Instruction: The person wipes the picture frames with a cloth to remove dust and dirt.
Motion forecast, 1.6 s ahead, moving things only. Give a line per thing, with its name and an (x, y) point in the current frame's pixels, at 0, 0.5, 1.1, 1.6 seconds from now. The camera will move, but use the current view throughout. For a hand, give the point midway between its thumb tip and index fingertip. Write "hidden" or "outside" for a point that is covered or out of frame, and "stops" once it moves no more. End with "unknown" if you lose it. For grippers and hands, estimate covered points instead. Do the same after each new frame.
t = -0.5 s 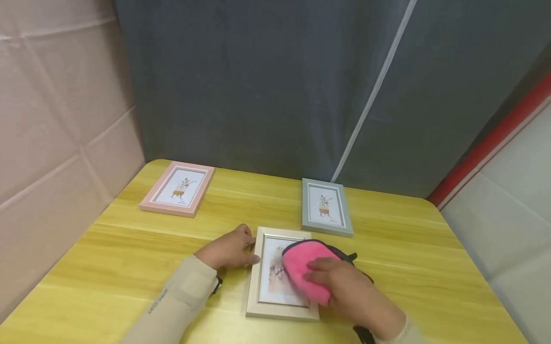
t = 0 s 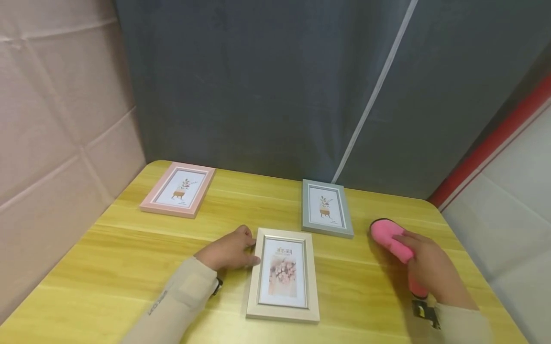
pink and grey cleaning cloth: (399, 248) (416, 255) hidden hidden

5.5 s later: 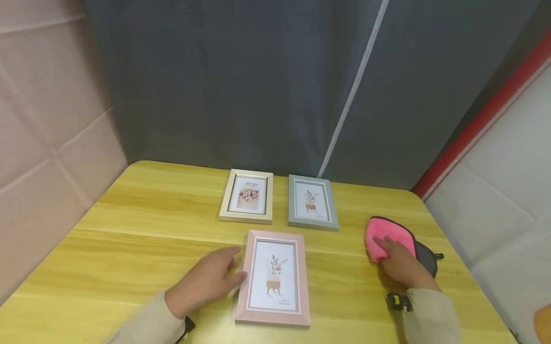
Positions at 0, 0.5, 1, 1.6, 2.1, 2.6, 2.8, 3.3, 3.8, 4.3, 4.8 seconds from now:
pink and grey cleaning cloth: (399, 245) (398, 245) (372, 243) (309, 292) (310, 295) (307, 285) (306, 275) (300, 253) (300, 253) (300, 282) (306, 293)
left hand: (244, 264) (249, 241) (249, 243) (250, 246) (248, 251) stops
right hand: (380, 249) (382, 248) (368, 242) (291, 326) (287, 331) (286, 316) (294, 302) (295, 271) (299, 270) (285, 315) (283, 323)

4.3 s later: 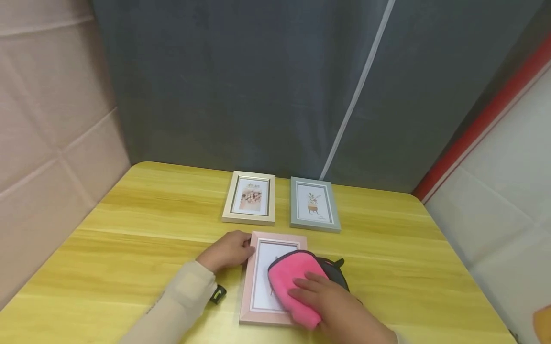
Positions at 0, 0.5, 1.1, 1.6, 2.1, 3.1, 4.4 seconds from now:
pink and grey cleaning cloth: (304, 283) (309, 294) (305, 261) (303, 252) (303, 267) (306, 265) (309, 298)
right hand: (289, 315) (287, 323) (298, 282) (295, 273) (299, 289) (299, 287) (289, 332)

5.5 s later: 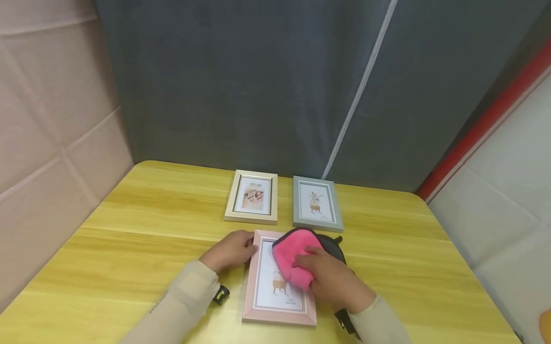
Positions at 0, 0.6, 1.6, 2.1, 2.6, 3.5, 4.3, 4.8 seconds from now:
pink and grey cleaning cloth: (305, 257) (320, 239) (302, 239) (286, 238) (304, 239) (295, 238) (285, 240) (312, 240)
left hand: (253, 252) (257, 257) (250, 295) stops
right hand: (300, 275) (315, 241) (286, 253) (270, 254) (291, 251) (281, 257) (273, 255) (301, 257)

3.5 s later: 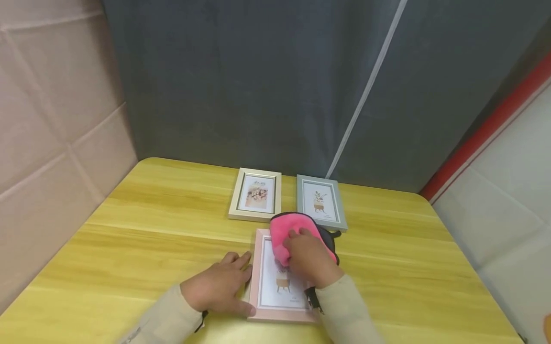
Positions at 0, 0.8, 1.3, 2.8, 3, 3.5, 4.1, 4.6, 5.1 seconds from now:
pink and grey cleaning cloth: (300, 238) (290, 239) (317, 240) (297, 239) (317, 240) (305, 240) (288, 238) (280, 256) (281, 295)
left hand: (252, 294) (252, 294) (253, 294) (254, 293) (254, 294) (254, 292) (255, 292) (256, 292) (248, 310)
right hand: (286, 257) (277, 255) (306, 257) (289, 253) (308, 257) (290, 258) (276, 253) (277, 271) (261, 329)

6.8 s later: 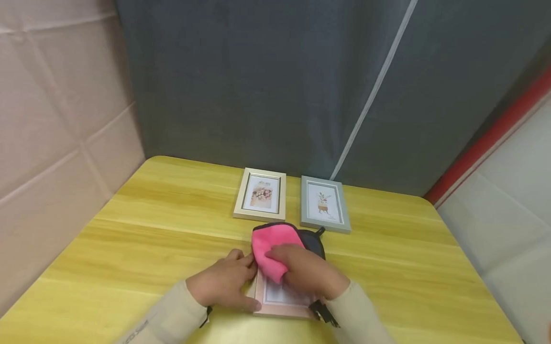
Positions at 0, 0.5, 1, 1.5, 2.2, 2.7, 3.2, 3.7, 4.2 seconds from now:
pink and grey cleaning cloth: (283, 250) (287, 290) (285, 274) (285, 247) (285, 275) (285, 287) (285, 256) (285, 245) (286, 264)
left hand: (259, 291) (253, 302) (257, 299) (259, 290) (257, 299) (251, 304) (259, 294) stops
right hand: (272, 269) (265, 323) (266, 301) (266, 263) (270, 297) (266, 315) (269, 284) (263, 257) (271, 287)

